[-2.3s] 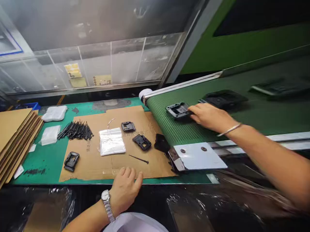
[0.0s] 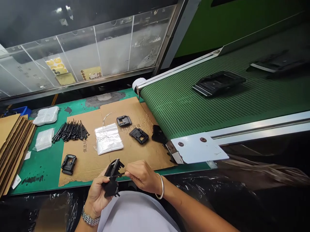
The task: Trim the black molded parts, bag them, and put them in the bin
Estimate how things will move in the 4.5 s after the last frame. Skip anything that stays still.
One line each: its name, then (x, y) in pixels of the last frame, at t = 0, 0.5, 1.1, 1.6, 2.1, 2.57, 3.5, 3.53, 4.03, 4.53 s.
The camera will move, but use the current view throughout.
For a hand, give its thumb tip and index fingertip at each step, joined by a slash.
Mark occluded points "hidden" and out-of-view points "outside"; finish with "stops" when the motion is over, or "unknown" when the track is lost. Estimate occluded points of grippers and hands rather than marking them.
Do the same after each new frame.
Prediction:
black molded plastic part: (112, 178) (116, 185) (115, 186) (120, 208) (116, 205) (123, 173) (111, 179) (110, 180) (114, 186) (101, 184)
thin black trimming tool: (124, 173) (126, 190) (125, 185) (129, 185) (131, 206) (132, 177) (119, 200) (120, 205) (122, 172) (131, 156)
left hand: (112, 180)/(113, 168) (118, 180)/(119, 170) (115, 178)/(111, 164) (116, 195)/(114, 182) (111, 193)/(113, 181) (117, 169)/(108, 153) (109, 168)/(109, 160) (109, 167)/(108, 159) (110, 173)/(109, 160) (109, 180)/(111, 167)
right hand: (127, 174)/(130, 179) (127, 189)/(135, 193) (128, 188)/(131, 196) (132, 181)/(136, 191) (135, 208)/(145, 214) (127, 182)/(130, 184) (124, 198)/(134, 200) (126, 198)/(134, 200) (127, 172)/(130, 181) (136, 159)/(135, 161)

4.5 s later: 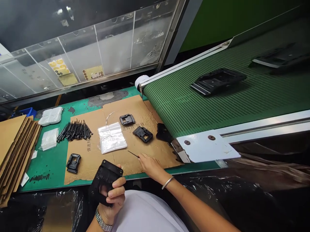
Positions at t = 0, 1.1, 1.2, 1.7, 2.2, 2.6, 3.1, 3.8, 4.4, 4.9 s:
black molded plastic part: (105, 183) (122, 160) stops
thin black trimming tool: (135, 155) (143, 156) stops
clear plastic bag: hidden hidden hidden (112, 137) (112, 136) (107, 138) (109, 146) (114, 156) (122, 175) (119, 173)
left hand: (113, 179)/(114, 166) (109, 171)/(108, 168) (108, 169)/(107, 167) (102, 151)/(102, 147) (108, 149)/(106, 141) (103, 145)/(97, 136) (101, 141)/(104, 142) (104, 144)/(104, 141) (110, 166)/(112, 169) (109, 180)/(111, 169)
right hand: (140, 158)/(139, 161) (115, 149)/(113, 149) (113, 148)/(111, 148) (105, 145)/(107, 145) (109, 138)/(108, 140) (101, 135)/(105, 139) (105, 144)/(111, 148) (114, 160)/(121, 162) (125, 162)/(133, 168) (106, 188)/(110, 192)

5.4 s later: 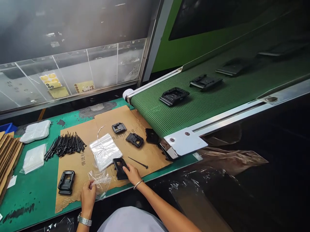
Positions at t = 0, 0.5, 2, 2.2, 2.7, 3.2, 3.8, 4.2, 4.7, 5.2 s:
black molded plastic part: (121, 168) (149, 190) outside outside outside outside outside outside outside outside
clear plastic bag: (100, 181) (108, 188) outside outside outside outside outside outside outside outside
left hand: (94, 183)/(95, 182) (101, 187)/(102, 191) outside outside outside outside outside outside outside outside
right hand: (122, 165)/(123, 170) (149, 197)/(142, 199) outside/(108, 215) outside/(92, 225) outside outside outside outside outside outside

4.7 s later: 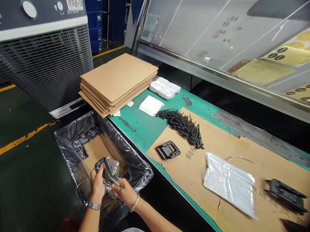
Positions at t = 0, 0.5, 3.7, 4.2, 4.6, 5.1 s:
black molded plastic part: (108, 173) (114, 177) hidden hidden hidden hidden
left hand: (104, 164)/(105, 165) (114, 174)/(113, 167) unknown
right hand: (109, 184)/(107, 187) (115, 177)/(115, 180) outside outside unknown

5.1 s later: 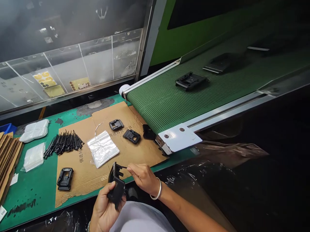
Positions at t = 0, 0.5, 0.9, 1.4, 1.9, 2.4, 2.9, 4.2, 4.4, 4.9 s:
black molded plastic part: (116, 184) (117, 193) (115, 189) (116, 196) (118, 206) (114, 207) (110, 200) (114, 198) (113, 194) (112, 195)
thin black trimming tool: (124, 168) (126, 190) (127, 205) (124, 178) (124, 180) (122, 193) (120, 186) (123, 187) (120, 185) (122, 183)
left hand: (114, 182)/(114, 181) (120, 182)/(119, 172) (118, 181)/(118, 171) unknown
right hand: (129, 169)/(132, 178) (128, 189)/(133, 194) (131, 199)/(140, 203) (128, 179)/(132, 188) (127, 178)/(133, 187) (126, 193)/(134, 202) (126, 186)/(130, 196) (122, 193)/(120, 198) (121, 202)/(117, 195) (119, 198)/(118, 194)

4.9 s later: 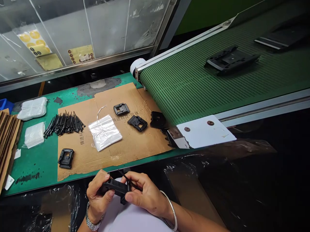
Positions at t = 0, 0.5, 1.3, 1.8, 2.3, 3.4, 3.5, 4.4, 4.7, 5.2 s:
black molded plastic part: (116, 189) (118, 186) (112, 175) (111, 175) (112, 181) (113, 183) (113, 184) (108, 166) (109, 174) (108, 169)
thin black trimming tool: (129, 180) (129, 179) (104, 210) (105, 210) (125, 173) (124, 175) (124, 175) (119, 167) (118, 164) (117, 194)
left hand: (112, 191)/(109, 176) (113, 189)/(108, 174) (101, 177)/(98, 168) (100, 178)/(97, 168) unknown
right hand: (126, 198)/(122, 188) (125, 198)/(123, 187) (117, 200)/(109, 189) (114, 202)/(108, 190) (119, 188)/(119, 182) (121, 190)/(120, 183) (120, 191)/(120, 183) (115, 191)/(113, 179) (124, 168)/(124, 175) (124, 188)/(131, 191)

